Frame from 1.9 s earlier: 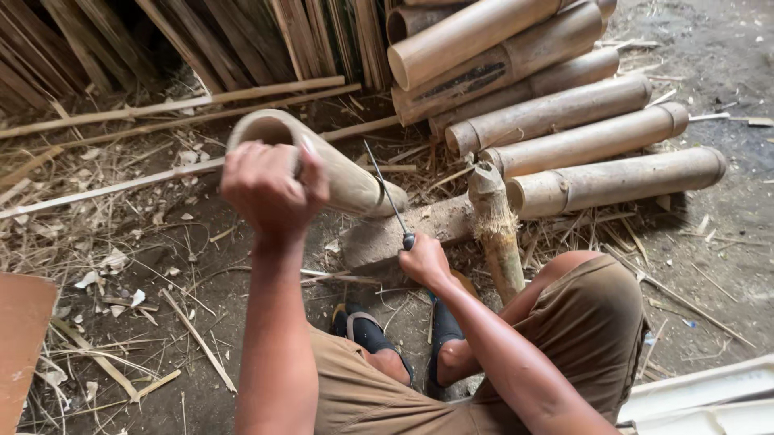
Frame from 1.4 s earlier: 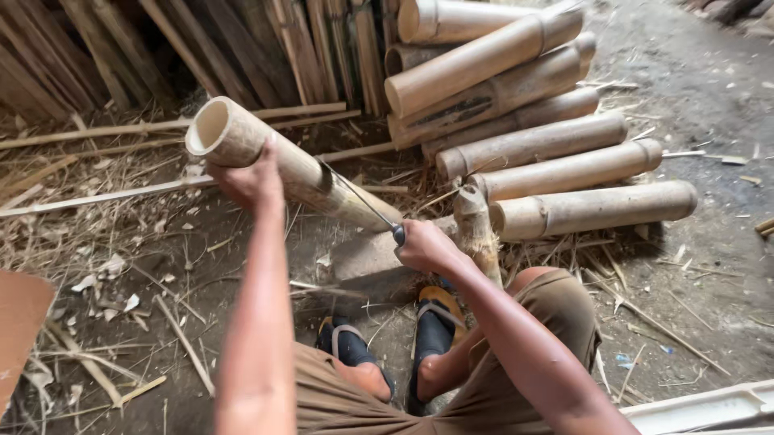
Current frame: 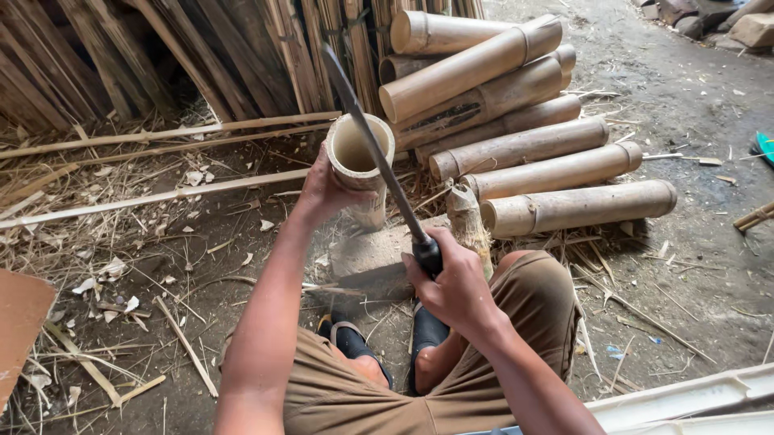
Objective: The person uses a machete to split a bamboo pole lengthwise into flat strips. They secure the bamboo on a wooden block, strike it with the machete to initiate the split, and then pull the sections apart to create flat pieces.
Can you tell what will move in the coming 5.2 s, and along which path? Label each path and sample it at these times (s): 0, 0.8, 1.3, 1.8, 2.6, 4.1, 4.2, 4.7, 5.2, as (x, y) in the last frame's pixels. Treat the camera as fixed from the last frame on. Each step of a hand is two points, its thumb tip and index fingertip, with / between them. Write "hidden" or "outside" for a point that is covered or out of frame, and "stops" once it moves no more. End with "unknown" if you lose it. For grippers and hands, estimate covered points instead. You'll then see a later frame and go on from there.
machete with dark handle: (382, 166) (385, 167) (382, 173) (378, 173) (390, 125) (385, 104) (375, 94) (375, 81) (389, 88)
bamboo pole section: (362, 179) (372, 181) (375, 185) (364, 168) (380, 134) (395, 131) (389, 132) (387, 130) (395, 130)
frayed wooden club: (468, 227) (468, 227) (468, 227) (468, 227) (468, 227) (452, 81) (427, 74) outside outside
left hand: (334, 138)/(354, 138) (329, 146)/(359, 144) (386, 205)/(358, 150) unknown
right hand: (403, 256)/(416, 230) (405, 247)/(422, 236) (408, 258)/(423, 243) (406, 253)/(421, 239) (414, 157)/(403, 159) (460, 173)/(489, 80) (453, 177)/(476, 86) (466, 49)/outside (458, 87)/outside

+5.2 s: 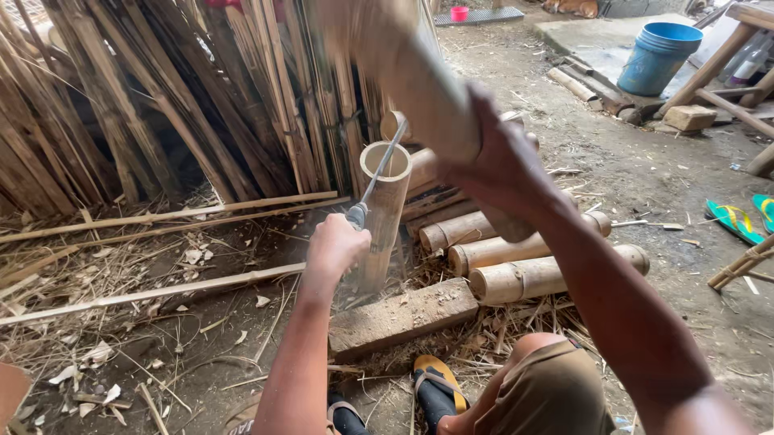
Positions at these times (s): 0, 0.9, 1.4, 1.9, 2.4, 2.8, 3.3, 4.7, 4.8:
machete with dark handle: (376, 176) (358, 186) (341, 241) (336, 245) (336, 257) (341, 258) (338, 251) (332, 269) (331, 265)
bamboo pole section: (382, 211) (376, 213) (371, 213) (362, 215) (364, 227) (368, 222) (360, 221) (354, 222) (354, 220)
frayed wooden club: (417, 91) (469, 74) (425, 105) (386, 148) (396, 185) (483, 105) (408, 148) (422, 149) (480, 119)
left hand: (358, 236)/(355, 244) (335, 248)/(328, 250) (346, 264)/(337, 275) (336, 270)/(331, 280) (334, 276)/(328, 278) (338, 283)/(328, 293) (329, 282)/(322, 291) (314, 294)/(308, 292) (315, 296)/(308, 294)
right hand: (435, 179)/(466, 93) (467, 125)/(480, 81) (427, 181)/(462, 113) (424, 227)/(443, 155) (413, 221)/(426, 180) (442, 164)/(471, 110) (423, 216)/(453, 149) (433, 197)/(459, 152) (456, 152)/(491, 109)

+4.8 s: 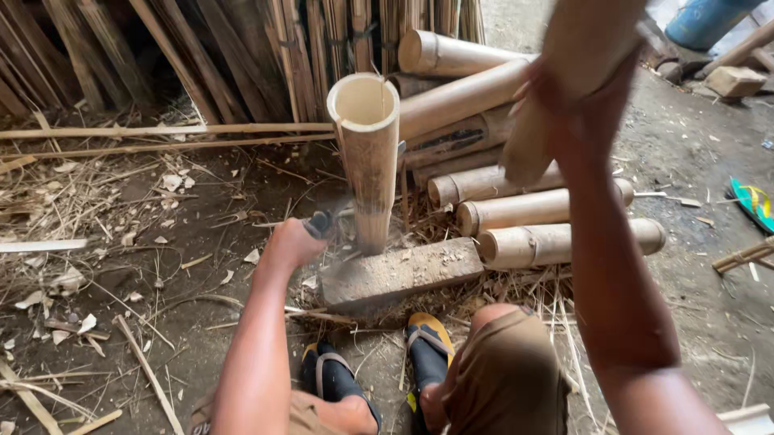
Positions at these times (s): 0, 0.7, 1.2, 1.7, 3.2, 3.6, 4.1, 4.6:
machete with dark handle: (340, 214) (340, 213) (337, 212) (309, 215) (373, 173) (362, 224) (365, 213) (369, 238)
bamboo pole section: (369, 166) (369, 172) (363, 175) (321, 174) (394, 147) (398, 135) (381, 147) (381, 120)
frayed wooden club: (580, 54) (432, 150) (464, 146) (442, 145) (419, 89) (376, 181) (474, 108) (388, 199)
left hand: (321, 245)/(313, 242) (309, 238)/(298, 231) (300, 245)/(288, 237) (272, 253)/(262, 247) (375, 206)/(370, 208) (363, 235)/(354, 236) (359, 257)/(354, 260) (375, 265)/(369, 273)
right hand: (512, 99)/(564, 45) (443, 212)/(469, 168) (443, 221)/(462, 183) (428, 224)/(453, 189) (443, 173)/(479, 104) (429, 227)/(437, 171) (428, 181)/(471, 123) (432, 275)/(445, 225)

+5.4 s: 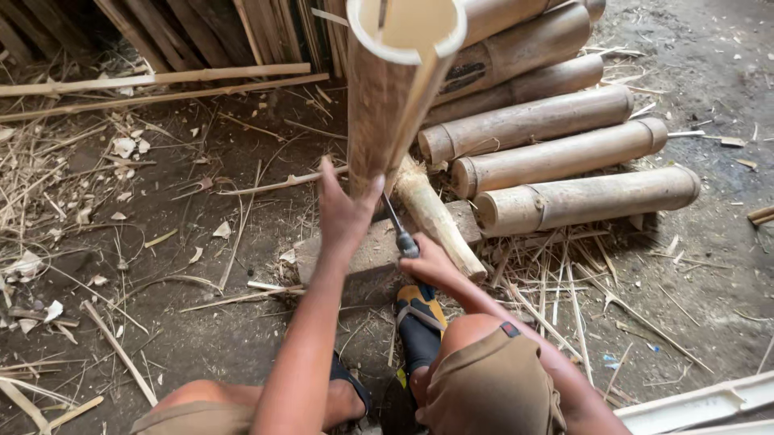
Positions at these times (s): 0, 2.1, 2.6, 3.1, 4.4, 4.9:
machete with dark handle: (393, 215) (396, 190) (399, 188) (484, 210) (393, 217) (393, 217)
bamboo pole section: (389, 103) (339, 125) (383, 70) (447, 131) (394, 146) (394, 146)
rectangular wooden block: (377, 248) (377, 248) (377, 248) (377, 248) (342, 232) (368, 226)
left hand: (386, 184)/(354, 168) (368, 64)/outside (394, 113)/(348, 37) (450, 146)/(424, 94) (345, 285)/(353, 232) (339, 264)/(382, 228)
right hand: (400, 261)/(409, 246) (418, 253)/(425, 246) (405, 249)/(414, 247) (460, 253)/(464, 257) (383, 249)/(388, 215) (404, 295)/(401, 234)

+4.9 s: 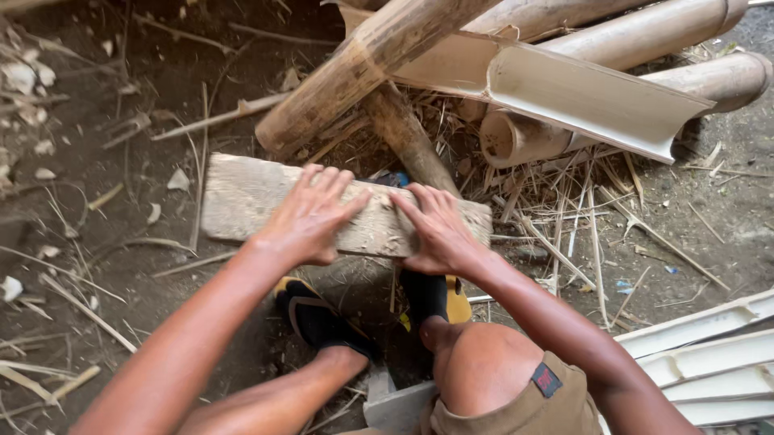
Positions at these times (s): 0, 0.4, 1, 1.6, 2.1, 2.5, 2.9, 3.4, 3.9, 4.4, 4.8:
machete with dark handle: (389, 180) (389, 180) (389, 180) (389, 180) (389, 180) (389, 180) (389, 180) (309, 191) (291, 177) (51, 213) outside
bamboo pole section: (369, 58) (369, 58) (369, 58) (369, 58) (394, 49) (382, 23) (274, 86) (240, 131) (262, 95) (280, 115) (294, 116)
rectangular wooden block: (346, 211) (561, 175) (747, 207) (668, 176) stops
left hand: (319, 242)/(367, 186) (516, 221)/(569, 191) (534, 217)/(554, 199) (444, 180)/(452, 166) (441, 47)/outside (407, 54)/outside (347, 110)/(228, 94) (356, 163)/(351, 177) (328, 159)/(320, 168) (185, 217)/(184, 196) (168, 332)/(171, 314)
right hand: (406, 263)/(393, 190) (523, 284)/(583, 242) (668, 221)/(713, 249) (454, 193)/(451, 188) (360, 199)/(354, 177) (407, 155)/(403, 144) (203, 173)/(196, 142) (212, 201)/(210, 142) (280, 101)/(253, 64) (331, 53)/(269, 15) (361, 67)/outside

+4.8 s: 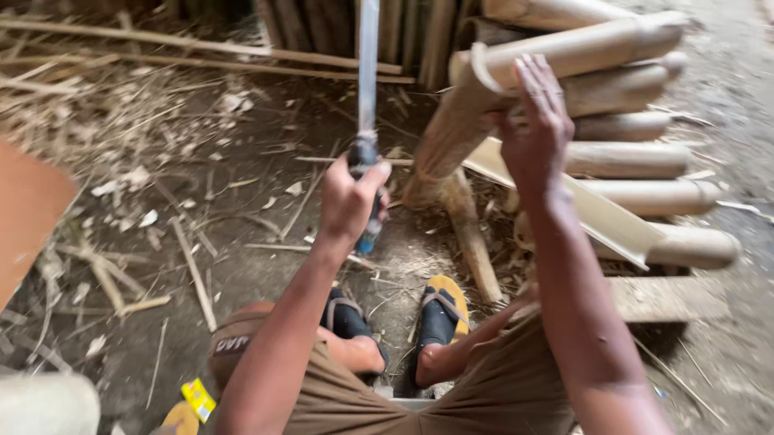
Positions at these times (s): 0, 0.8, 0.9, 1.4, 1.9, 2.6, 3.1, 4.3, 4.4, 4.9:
machete with dark handle: (366, 121) (492, 157) (495, 156) (481, 152) (487, 156) (482, 154) (471, 153) (490, 148) (488, 149) (475, 143)
bamboo pole section: (453, 127) (471, 131) (472, 132) (475, 130) (475, 133) (473, 129) stops
left hand: (385, 165)/(379, 168) (458, 262)/(442, 234) (456, 262)/(440, 230) (449, 255)/(435, 231) (449, 258)/(432, 230) (447, 255)/(430, 232) (439, 253)/(431, 232) (454, 254)/(438, 230) (453, 254)/(437, 229) (448, 246)/(431, 228)
right hand: (493, 111)/(515, 63) (525, 110)/(557, 58) (525, 108)/(556, 59) (539, 108)/(604, 38) (516, 103)/(533, 66) (522, 101)/(555, 53) (508, 108)/(534, 59) (521, 108)/(539, 60) (520, 103)/(546, 57) (492, 146)/(485, 145)

